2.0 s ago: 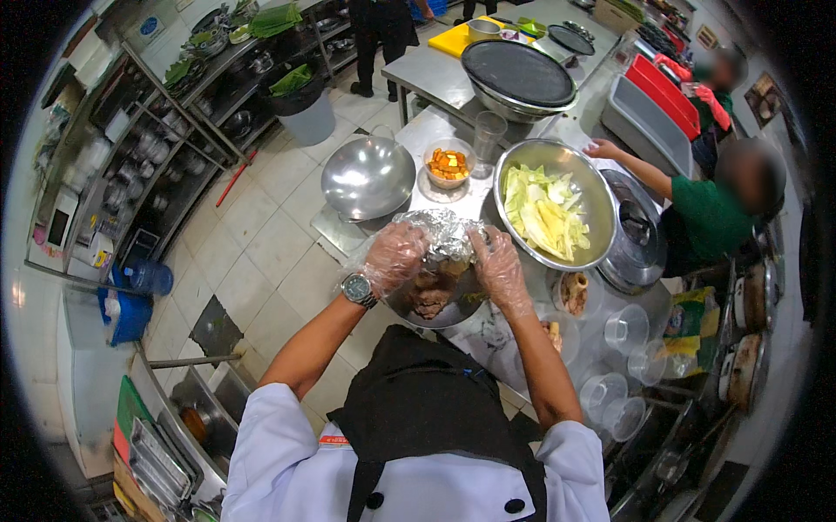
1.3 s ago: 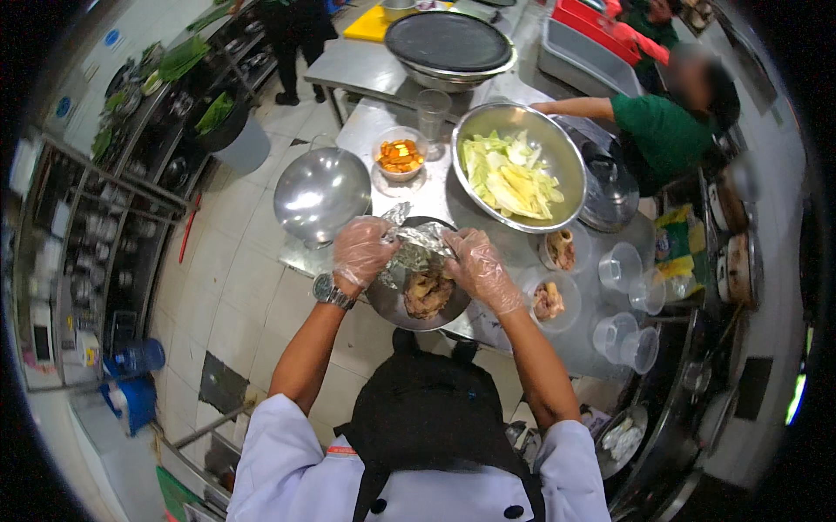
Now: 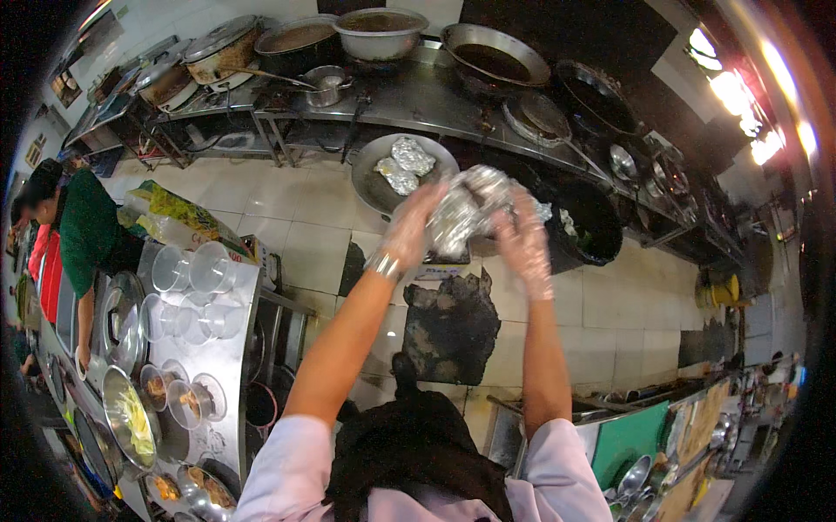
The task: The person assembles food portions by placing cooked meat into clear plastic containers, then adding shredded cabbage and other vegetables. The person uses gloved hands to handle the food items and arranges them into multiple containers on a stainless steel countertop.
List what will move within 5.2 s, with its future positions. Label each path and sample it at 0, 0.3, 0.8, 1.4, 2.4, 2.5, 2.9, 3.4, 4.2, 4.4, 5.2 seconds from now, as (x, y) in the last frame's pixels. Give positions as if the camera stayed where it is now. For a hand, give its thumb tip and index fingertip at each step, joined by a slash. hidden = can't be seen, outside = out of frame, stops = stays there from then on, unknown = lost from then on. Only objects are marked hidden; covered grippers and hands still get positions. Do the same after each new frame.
crumpled aluminum foil: (468, 209) (512, 197) stops
clear plastic container: (171, 268) (171, 268) (171, 268) (171, 268) (171, 268) (171, 268) (171, 268) (171, 268) (171, 268) (171, 268) (159, 298)
clear plastic container: (213, 320) (213, 320) (213, 320) (213, 320) (210, 321) (211, 320) (212, 327) (226, 367) (201, 350) (213, 340) (220, 289)
clear plastic container: (212, 266) (212, 266) (212, 266) (214, 268) (221, 270) (221, 270) (221, 273) (217, 301) (211, 296) (203, 280) (189, 307)
left hand: (440, 187)/(435, 188) (443, 290)/(431, 277) (292, 361)/(292, 362) (182, 345)/(175, 337) (217, 346)/(209, 352) (219, 345)/(211, 351) (221, 351)/(221, 357) (248, 393)/(249, 401) (220, 381)/(220, 387) (231, 370)/(233, 377) (231, 312)/(237, 319)
right hand: (496, 214)/(508, 191) (564, 320)/(561, 318) (449, 272)/(448, 270) (235, 299)/(231, 290) (219, 251)/(197, 240) (218, 258)/(189, 250) (212, 270)/(191, 271) (204, 295)/(197, 290) (200, 286)/(196, 283) (194, 272)/(190, 271) (183, 301)/(178, 297)

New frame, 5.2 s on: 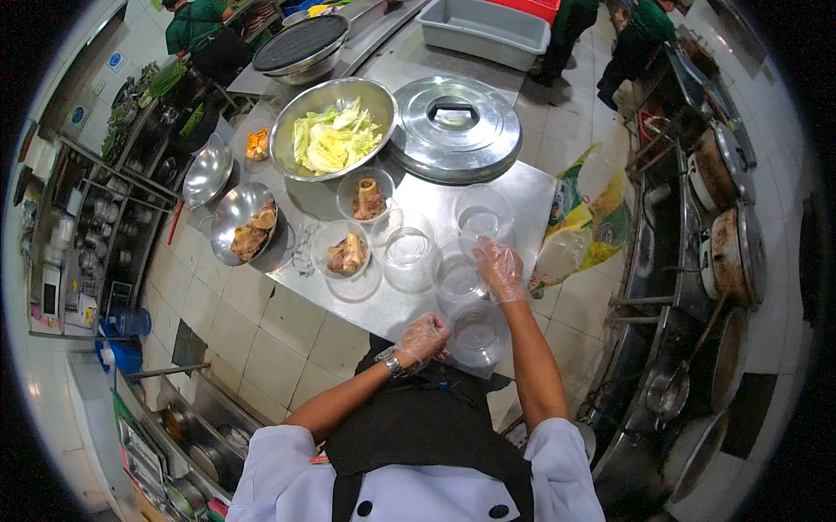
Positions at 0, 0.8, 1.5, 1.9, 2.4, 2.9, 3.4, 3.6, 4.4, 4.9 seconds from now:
small steel wok: (244, 223) (244, 223) (244, 223) (244, 223) (244, 223) (244, 223) (244, 223) (244, 223) (244, 223) (253, 240)
clear plastic container: (409, 253) (409, 253) (378, 218) (381, 231) (355, 231) (365, 245) stops
clear plastic container: (482, 217) (485, 219) (485, 219) (485, 219) (485, 219) (485, 219) (474, 222) (464, 218) stops
clear plastic container: (475, 334) (482, 329) (482, 329) (482, 329) (482, 329) (496, 333) (509, 271) (505, 266) stops
clear plastic container: (462, 277) (462, 277) (462, 277) (462, 277) (462, 277) (455, 270) (440, 270) stops
large bone-in beef piece: (249, 238) (249, 238) (249, 238) (249, 238) (249, 238) (249, 238) (249, 238) (249, 238) (249, 238) (266, 253)
small beef bone piece: (264, 218) (264, 218) (264, 218) (264, 218) (264, 218) (264, 218) (264, 218) (264, 218) (264, 218) (283, 230)
left hand: (448, 330)/(441, 329) (314, 205)/(320, 180) (353, 220)/(367, 194) (349, 232)/(363, 218) (314, 221)/(327, 205) (413, 283)/(425, 268) (452, 247)/(451, 248) (451, 249)/(452, 247) (317, 223)/(299, 206) (239, 270)/(243, 272)
right hand: (475, 251)/(482, 237) (401, 255)/(401, 229) (392, 264)/(395, 242) (372, 264)/(373, 251) (348, 256)/(348, 240) (475, 360)/(483, 351) (496, 306)/(494, 296) (495, 302)/(492, 293) (518, 323)/(534, 307) (301, 276)/(288, 245)

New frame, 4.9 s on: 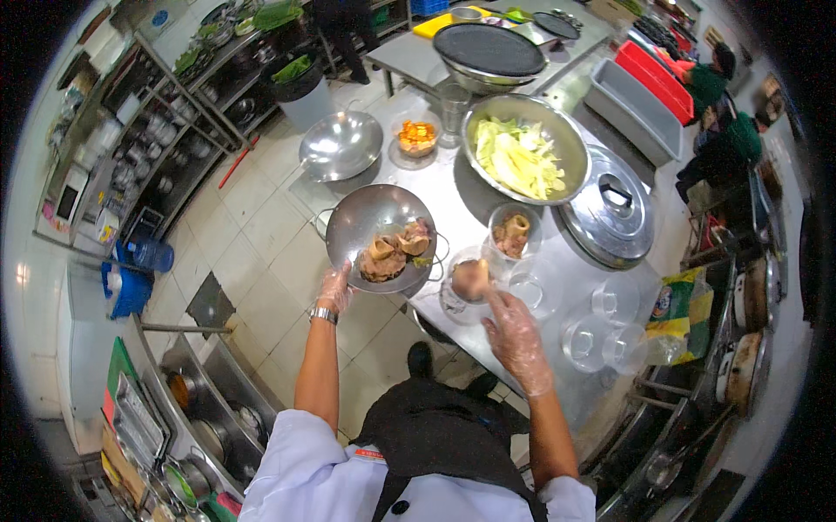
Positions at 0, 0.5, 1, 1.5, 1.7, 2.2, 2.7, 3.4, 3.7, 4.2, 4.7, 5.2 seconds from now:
small steel wok: (381, 238) (380, 338) (463, 386) (510, 380) (506, 375) (500, 371) (508, 374) (511, 373) (502, 373) (508, 375) stops
large bone-in beef piece: (384, 254) (370, 368) (457, 395) (536, 382) (578, 369) (574, 333) (585, 346) stops
small beef bone piece: (414, 238) (419, 333) (480, 368) (539, 399) (537, 390) (531, 384) (536, 387) (587, 369) (615, 293) (613, 306) stops
boneless cooked beef chunk: (376, 270) (414, 311) (458, 357) (506, 405) (506, 394) (498, 387) (505, 389) (511, 389) (505, 389) (510, 390) (499, 384) (499, 392)
left hand: (349, 263)/(347, 264) (341, 370)/(340, 367) (423, 398)/(425, 405) (479, 389)/(462, 404) (473, 385)/(466, 398) (462, 381)/(452, 392) (474, 381)/(463, 384) (479, 381)/(463, 389) (468, 384)/(454, 392) (476, 383)/(464, 392) (476, 383)/(460, 387) (477, 380)/(461, 385)
right hand: (487, 323)/(488, 290) (376, 374)/(352, 358) (457, 417)/(436, 389) (539, 387)/(519, 362) (582, 370)/(569, 340) (566, 339)/(574, 327) (512, 402)/(520, 374) (586, 364)/(573, 352) (603, 294)/(610, 291) (576, 331)/(582, 329) (488, 395)/(505, 371) (490, 398)/(488, 368)

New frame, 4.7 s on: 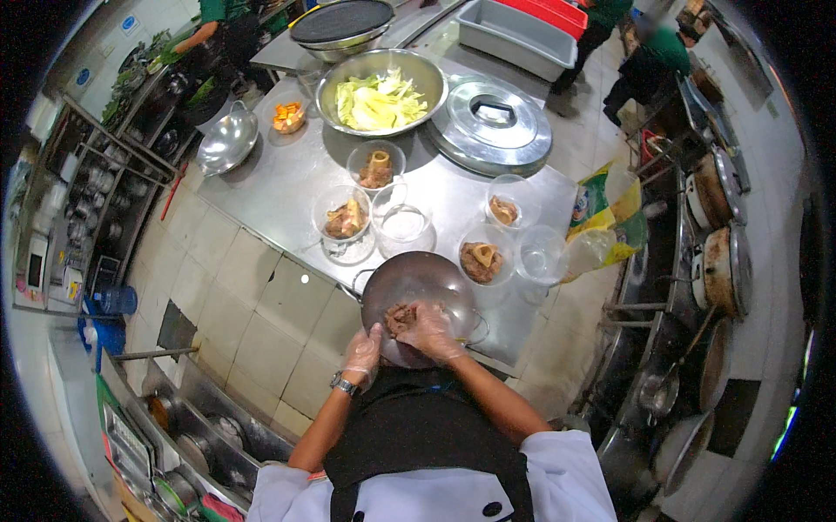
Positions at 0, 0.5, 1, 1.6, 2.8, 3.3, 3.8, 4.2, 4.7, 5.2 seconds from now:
small steel wok: (418, 308) (419, 309) (416, 314) (415, 316) (415, 313) (417, 307) (430, 315) (423, 320) stops
boneless cooked beef chunk: (402, 320) (401, 328) (468, 274) (502, 213) (499, 210) stops
left hand: (379, 324)/(372, 335) (377, 321)/(371, 332) (369, 322)/(369, 347) (369, 326)/(367, 346) (373, 326)/(369, 349) (376, 317)/(373, 333) (389, 325)/(400, 334) (393, 326)/(402, 336) stops
right hand: (397, 335)/(411, 308) (394, 336)/(391, 308) (470, 273)/(460, 252) (512, 213)/(510, 196) (503, 216)/(503, 199) (509, 211)/(516, 209) (485, 211)/(486, 208) (389, 181)/(401, 169) (385, 185)/(405, 176) (390, 177)/(401, 163)

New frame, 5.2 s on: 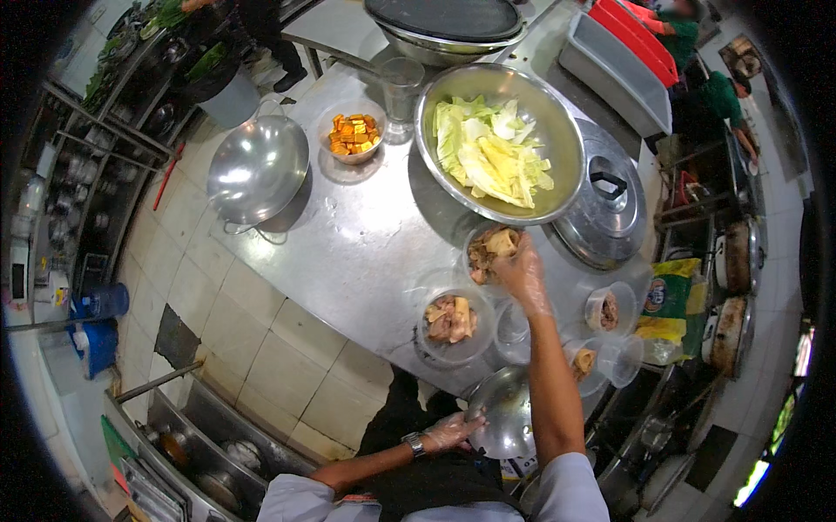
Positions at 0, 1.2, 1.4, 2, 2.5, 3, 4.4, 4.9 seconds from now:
small steel wok: (509, 412) (514, 407) (512, 408) (512, 401) (499, 395) (495, 395) (502, 398) (502, 397)
left hand: (483, 418)/(483, 415) (484, 417)/(484, 415) (484, 416)/(483, 412) (477, 409)/(472, 406) (467, 414)/(461, 406) (460, 417)/(450, 406) (470, 419)/(462, 411) (471, 418)/(463, 410)
right hand: (499, 258)/(512, 239) (524, 259)/(524, 249) (513, 259)/(514, 250) (593, 351)/(595, 343) (616, 323)/(618, 316) (594, 308)/(600, 297) (579, 302)/(584, 292) (598, 293)/(599, 280)

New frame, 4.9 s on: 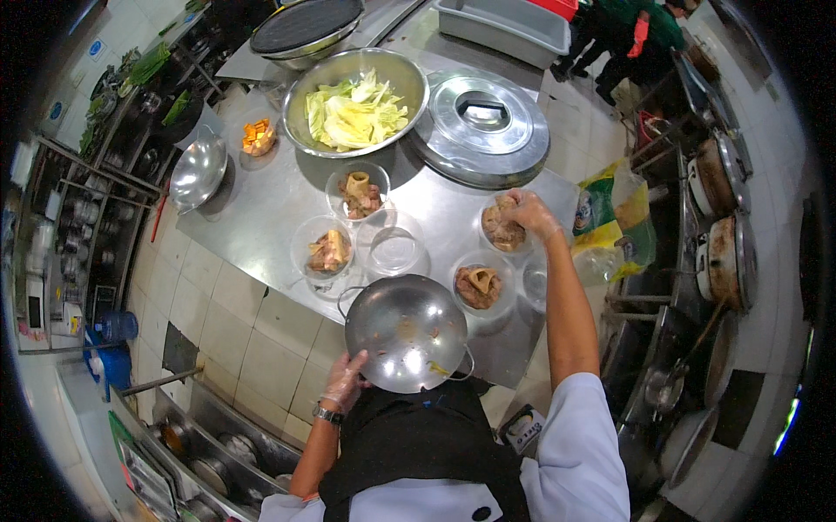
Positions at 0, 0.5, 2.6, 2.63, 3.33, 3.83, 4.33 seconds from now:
small scrap of beef: (507, 204) (508, 201) (509, 210) (512, 207) (328, 249) hidden hidden
left hand: (367, 351)/(369, 348) (366, 352)/(369, 347) (370, 354)/(370, 356) (370, 354)/(371, 355) (381, 351)/(382, 341) (379, 351)/(386, 348) (373, 349)/(375, 347)
right hand: (498, 215)/(502, 205) (504, 215)/(507, 197) (508, 199)/(510, 195) (511, 195)/(513, 191) (337, 266)/(342, 256) (338, 239)/(341, 235) (515, 225)/(516, 221)

